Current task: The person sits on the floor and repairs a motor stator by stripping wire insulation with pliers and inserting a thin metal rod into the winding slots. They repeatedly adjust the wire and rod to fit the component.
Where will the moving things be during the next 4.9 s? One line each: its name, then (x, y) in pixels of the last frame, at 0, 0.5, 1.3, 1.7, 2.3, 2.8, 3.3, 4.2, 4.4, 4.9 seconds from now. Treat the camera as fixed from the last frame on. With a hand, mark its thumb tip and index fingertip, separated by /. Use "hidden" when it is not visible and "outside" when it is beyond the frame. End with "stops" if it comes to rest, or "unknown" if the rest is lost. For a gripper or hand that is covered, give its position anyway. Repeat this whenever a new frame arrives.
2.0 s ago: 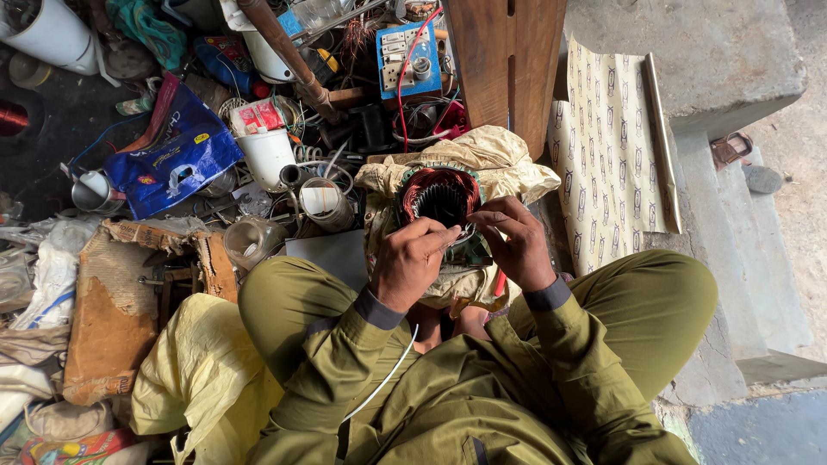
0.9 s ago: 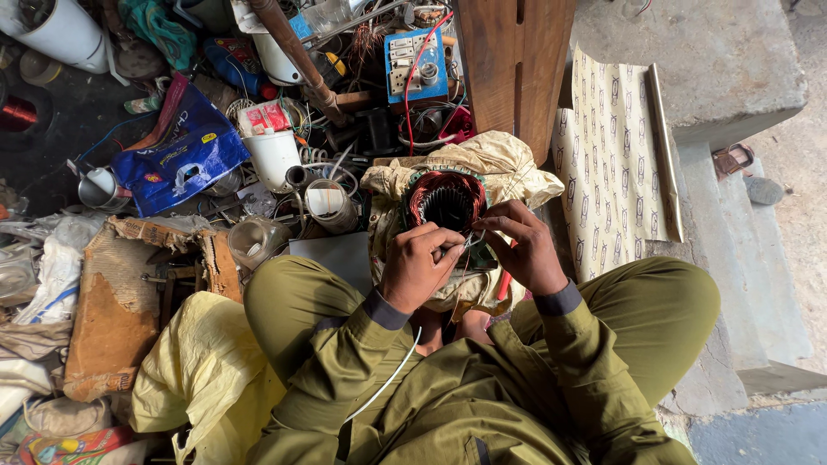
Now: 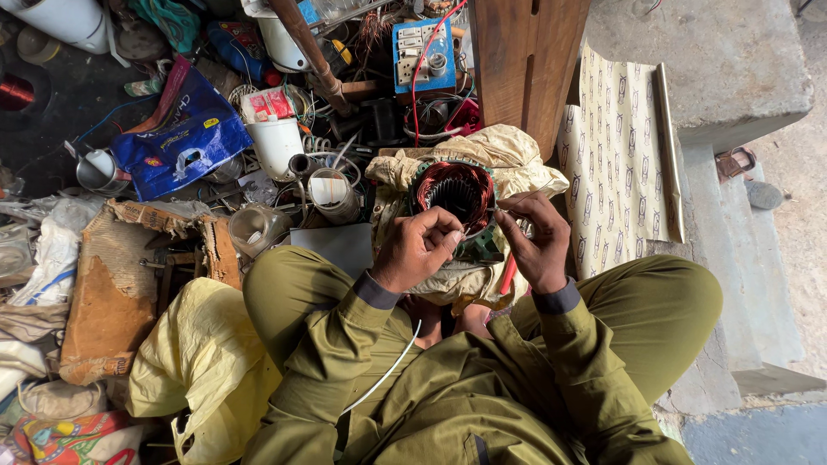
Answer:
thin copper lead wire with white sleeve: (476, 231) (476, 234) (476, 233) (473, 233) (476, 233) (460, 227) (455, 229) hidden hidden hidden
left hand: (460, 234)/(457, 231) (465, 241)/(464, 229) (464, 238)/(459, 227) (454, 236)/(449, 227) (433, 229)/(428, 217) (411, 223)/(404, 215) (419, 229)/(412, 215) (283, 317)/(291, 293) (374, 328)/(369, 319) (395, 311)/(368, 290)
right hand: (499, 216)/(501, 207) (533, 213)/(526, 209) (601, 256)/(608, 249) (603, 277)/(603, 270) (504, 319)/(510, 301) (535, 352)/(542, 343) (560, 332)/(585, 311) (425, 299)/(418, 274) (426, 303)/(417, 282) (430, 311)/(422, 294)

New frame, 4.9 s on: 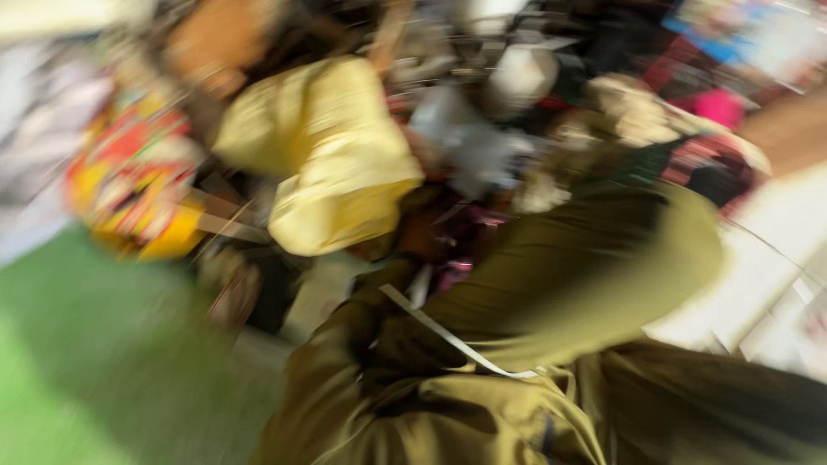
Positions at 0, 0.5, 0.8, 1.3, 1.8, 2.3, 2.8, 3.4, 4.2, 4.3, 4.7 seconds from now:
flat metal scraping blade: hidden hidden hidden hidden hidden outside (654, 359) (652, 275) (721, 325) (718, 317) (711, 320)
thin copper lead wire with white sleeve: hidden (714, 216) (714, 216) (714, 216) (714, 216) (677, 209) (658, 224) (647, 242) stops
left hand: (460, 225)/(452, 189) (439, 174)/(420, 145) (434, 179)/(418, 155) (436, 95)/(431, 86) (504, 116)/(516, 87) (629, 213)/(661, 193) (616, 224)/(629, 223) (609, 225)/(624, 236) (608, 238)/(622, 240) stops
right hand: (493, 247)/(496, 228) (519, 257)/(522, 243) (526, 260)/(528, 249) (576, 258)/(578, 250) (660, 205)/(658, 202) outside (654, 376)/(658, 350) (639, 285)/(647, 263) (616, 259)/(657, 237) (615, 256)/(656, 239) (608, 263)/(644, 241)

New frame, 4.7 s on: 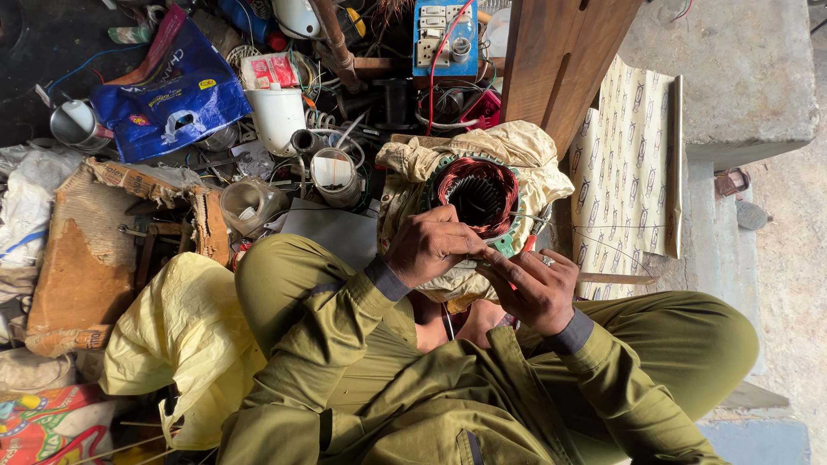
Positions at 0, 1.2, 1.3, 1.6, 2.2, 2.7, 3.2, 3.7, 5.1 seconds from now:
flat metal scraping blade: (579, 276) (617, 339) (621, 345) (549, 333) (515, 283) (613, 281) (577, 270) (549, 302) (598, 275)
right hand: (486, 274)/(488, 248) (520, 327)/(536, 315) (533, 395)/(567, 376) (466, 288)/(491, 254) (495, 264)/(507, 245) (562, 287)/(603, 243) (485, 257)/(493, 220) (503, 291)/(509, 267) (562, 278)/(589, 246)

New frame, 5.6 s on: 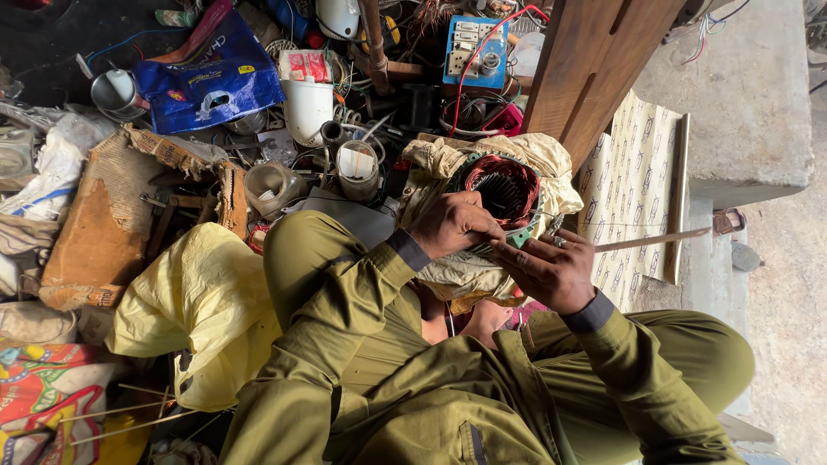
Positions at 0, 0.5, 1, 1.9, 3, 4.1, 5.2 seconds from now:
flat metal scraping blade: (614, 245) (641, 283) (600, 268) (584, 303) (578, 305) (520, 279) (588, 304)
right hand: (499, 259)/(493, 241) (537, 319)/(562, 255) (506, 274)/(507, 264) (506, 283)/(512, 259) (519, 290)/(532, 274) (497, 261)/(511, 244) (504, 284)/(522, 278)

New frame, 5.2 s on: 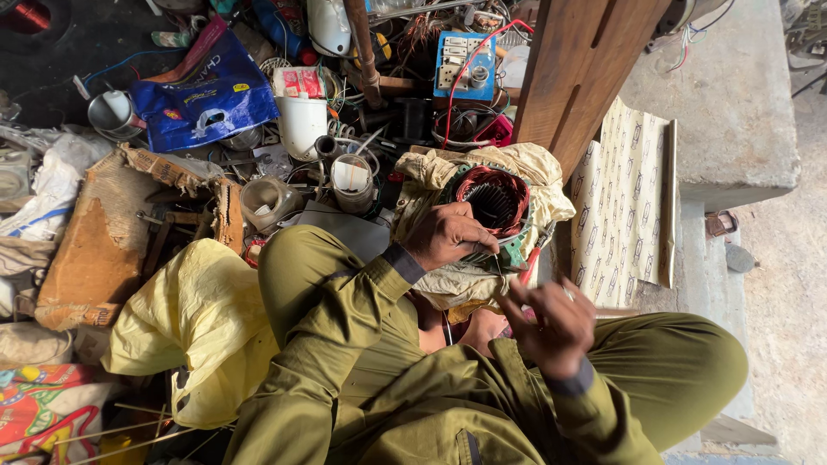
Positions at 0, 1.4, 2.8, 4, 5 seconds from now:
flat metal scraping blade: (581, 310) (635, 320) (534, 327) (568, 321) (618, 307)
right hand: (499, 292)/(516, 286) (533, 301)/(545, 267) (485, 268)/(500, 252) (494, 290)/(519, 278) (534, 363)/(535, 330)

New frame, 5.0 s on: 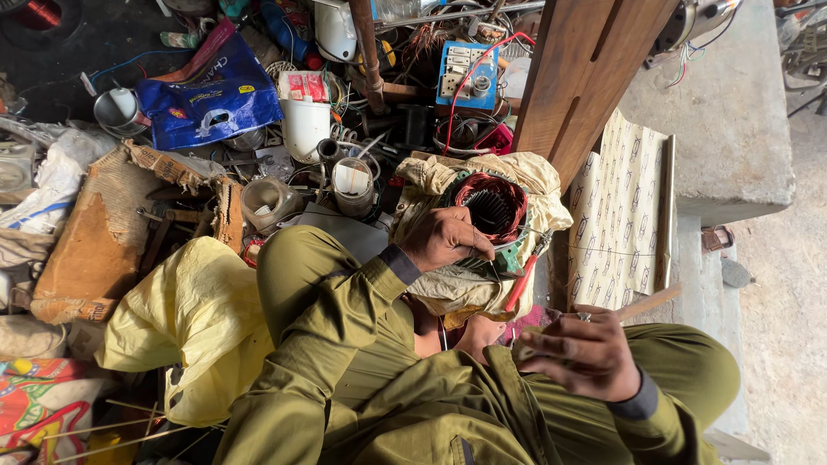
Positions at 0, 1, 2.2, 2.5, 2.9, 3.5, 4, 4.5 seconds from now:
flat metal scraping blade: (614, 316) (609, 284) (594, 305) (568, 300) (541, 301) (576, 361) (563, 325) (619, 345)
right hand: (529, 370)/(531, 337) (499, 307)/(496, 289) (514, 327)/(516, 305) (544, 298)/(563, 262) (480, 263)/(494, 236) (485, 335)/(488, 312) (492, 300)/(500, 271) (594, 420)/(578, 412)

